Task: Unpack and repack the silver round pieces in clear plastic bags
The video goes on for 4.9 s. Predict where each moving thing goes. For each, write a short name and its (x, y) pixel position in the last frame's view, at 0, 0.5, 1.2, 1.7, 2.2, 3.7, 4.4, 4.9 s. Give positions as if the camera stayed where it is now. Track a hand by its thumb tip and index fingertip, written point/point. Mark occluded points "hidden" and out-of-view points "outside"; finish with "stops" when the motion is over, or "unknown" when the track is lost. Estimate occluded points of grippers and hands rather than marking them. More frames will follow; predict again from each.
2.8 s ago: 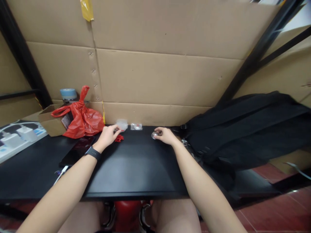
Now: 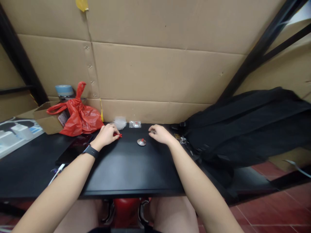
silver round disc: (141, 142) (141, 142) (141, 142) (141, 142) (141, 142) (141, 142) (136, 135) (134, 135)
silver round disc: (153, 133) (153, 132) (143, 127) (131, 129) (132, 129) (128, 138) (132, 134) (132, 135)
small red pin: (143, 140) (143, 140) (143, 140) hidden hidden hidden (138, 135) (140, 133)
small red pin: (120, 136) (123, 133) (127, 128) (130, 132) (131, 132) (133, 136) stops
left hand: (118, 135)/(119, 136) (117, 128)/(117, 129) (127, 129)/(128, 129) (131, 132)/(132, 123) (131, 131)/(130, 123) (133, 138)/(133, 139) (132, 135)/(133, 136) (132, 135)/(133, 135)
right hand: (150, 135)/(149, 133) (154, 135)/(152, 132) (143, 131)/(144, 125) (132, 138)/(135, 127) (132, 139)/(134, 127) (138, 137)/(138, 135) (138, 135)/(139, 136) (134, 136)/(135, 133)

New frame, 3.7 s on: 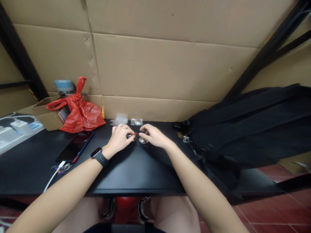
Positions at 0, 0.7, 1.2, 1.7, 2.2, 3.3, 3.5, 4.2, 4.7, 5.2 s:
silver round disc: (143, 140) (138, 133) (136, 133) (141, 133) (145, 132) (153, 131) (151, 137) (144, 138) (139, 131) (138, 133)
silver round disc: (130, 137) (135, 133) (135, 133) (140, 133) (143, 131) (152, 132) (150, 137) (143, 139) hidden hidden
small red pin: hidden (140, 133) (142, 131) (144, 130) (147, 129) (155, 130) (152, 135) hidden hidden hidden
small red pin: (135, 134) (133, 133) (133, 133) (137, 135) (142, 135) hidden hidden hidden hidden hidden
left hand: (134, 136)/(134, 137) (134, 133)/(134, 133) (134, 133)/(134, 133) (125, 128)/(125, 130) (116, 127)/(118, 128) (142, 147)/(145, 142) (142, 148)/(146, 143) (141, 154)/(146, 147) (141, 150)/(145, 147) (137, 143)/(138, 132)
right hand: (140, 135)/(140, 133) (140, 132)/(141, 134) (136, 134)/(137, 131) (141, 138)/(139, 129) (145, 137)/(142, 129) (151, 138)/(148, 131) (152, 143)/(149, 137) (148, 141)/(144, 136) (142, 134)/(142, 133) (145, 143)/(143, 138)

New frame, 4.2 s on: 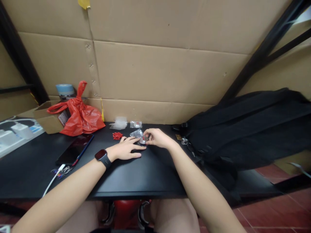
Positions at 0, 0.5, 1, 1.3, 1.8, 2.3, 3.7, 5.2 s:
silver round disc: (143, 140) (138, 134) (138, 136) (138, 135) (139, 138) (146, 125) stops
small clear plastic bag: (138, 137) (138, 138) (137, 138) (138, 135) (138, 139) (145, 125) stops
silver round disc: hidden hidden hidden hidden hidden hidden (154, 143) (146, 130)
left hand: (141, 156)/(146, 149) (140, 152)/(144, 150) (136, 145)/(138, 134) (132, 138)/(134, 130) (135, 141)/(134, 138) (132, 139)/(130, 139) (120, 129)/(124, 123) (127, 129)/(129, 128)
right hand: (147, 144)/(144, 138) (142, 136)/(141, 135) (144, 145)/(142, 141) (143, 136)/(144, 138) (140, 142)/(138, 136) (147, 136)/(146, 131) (147, 133)/(146, 128) (144, 135)/(144, 129)

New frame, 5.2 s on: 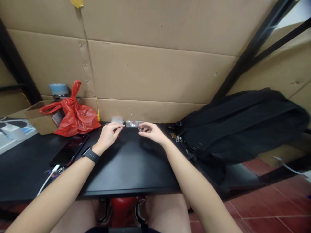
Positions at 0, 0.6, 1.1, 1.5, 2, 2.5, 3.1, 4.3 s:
silver round disc: (141, 129) (130, 132) (129, 132) (131, 132) (132, 131) (134, 140) stops
silver round disc: hidden (154, 134) (154, 134) (154, 134) hidden hidden (153, 132) (129, 130)
small red pin: (123, 127) (128, 133) (128, 133) (130, 133) (129, 133) (136, 138) (137, 138) hidden
left hand: (123, 128)/(125, 128) (129, 134)/(127, 131) (127, 134)/(127, 133) (128, 133)/(127, 132) (133, 136)/(134, 128) (123, 131)/(126, 130) (118, 136)/(119, 137) (128, 132)/(126, 129)
right hand: (140, 134)/(140, 128) (128, 141)/(130, 129) (128, 139)/(133, 134) (131, 133)/(130, 136) (133, 132)/(133, 135) (137, 136)/(138, 138) (151, 136)/(150, 131) (130, 137)/(130, 126)

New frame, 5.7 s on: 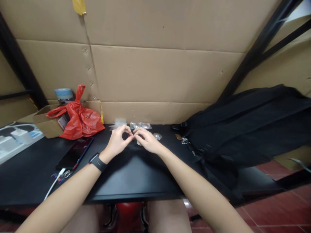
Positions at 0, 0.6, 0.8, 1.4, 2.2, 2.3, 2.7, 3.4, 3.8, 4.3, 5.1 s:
silver round disc: (139, 143) (140, 142) (140, 142) (135, 138) (138, 136) (139, 134) (142, 131) (149, 127) (148, 140) (143, 140) (138, 137)
silver round disc: (134, 135) (130, 143) (131, 142) (133, 138) (136, 136) (138, 134) (141, 131) (148, 128) (147, 141) (142, 142) hidden
small red pin: hidden (141, 139) (141, 139) (138, 136) (142, 136) (143, 134) (146, 132) (151, 127) (150, 137) hidden hidden
small red pin: (133, 136) (131, 141) (131, 139) (131, 138) (133, 137) (135, 135) (138, 132) hidden hidden hidden hidden
small clear plastic bag: hidden hidden hidden hidden hidden hidden hidden (146, 146) (138, 138) stops
left hand: (132, 136)/(131, 133) (132, 140)/(133, 143) (131, 140)/(132, 142) (133, 138)/(133, 141) (123, 133)/(124, 135) (114, 134)/(117, 134) (110, 133)/(114, 131) (136, 156)/(140, 155) (139, 153)/(141, 146) (138, 156)/(142, 148) (137, 148)/(138, 141)
right hand: (135, 136)/(136, 140) (141, 142)/(140, 140) (142, 142)/(141, 142) (135, 137)/(137, 138) (136, 140)/(135, 132) (138, 139)/(136, 131) (141, 136)/(140, 129) (146, 130)/(146, 124) (146, 145)/(144, 136) (144, 146)/(141, 139) (141, 142)/(141, 141)

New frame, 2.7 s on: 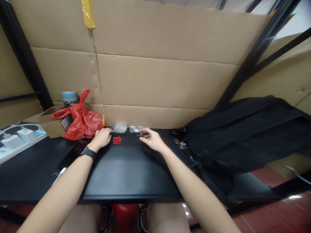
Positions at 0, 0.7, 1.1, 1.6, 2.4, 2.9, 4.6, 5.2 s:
silver round disc: (142, 134) (148, 131) (147, 143) (142, 143) (138, 140) (136, 139) (145, 132) hidden
silver round disc: (141, 134) (147, 131) (146, 144) (142, 144) hidden hidden hidden hidden
small red pin: (145, 135) (151, 131) (149, 140) hidden hidden hidden hidden hidden
small clear plastic bag: hidden (146, 148) (137, 140) (137, 140) (137, 141) (136, 140) (145, 132) (145, 129)
left hand: (111, 135)/(115, 133) (135, 158)/(139, 158) (138, 156)/(141, 149) (137, 158)/(142, 151) (136, 150)/(138, 143) (133, 146)/(135, 139) (125, 137)/(126, 136) (117, 140)/(120, 139)
right hand: (141, 139)/(140, 132) (146, 134)/(146, 127) (145, 148)/(144, 139) (143, 148)/(141, 142) (141, 145)/(140, 144) (144, 143)/(142, 142) (148, 133)/(149, 128) (147, 133)/(147, 130)

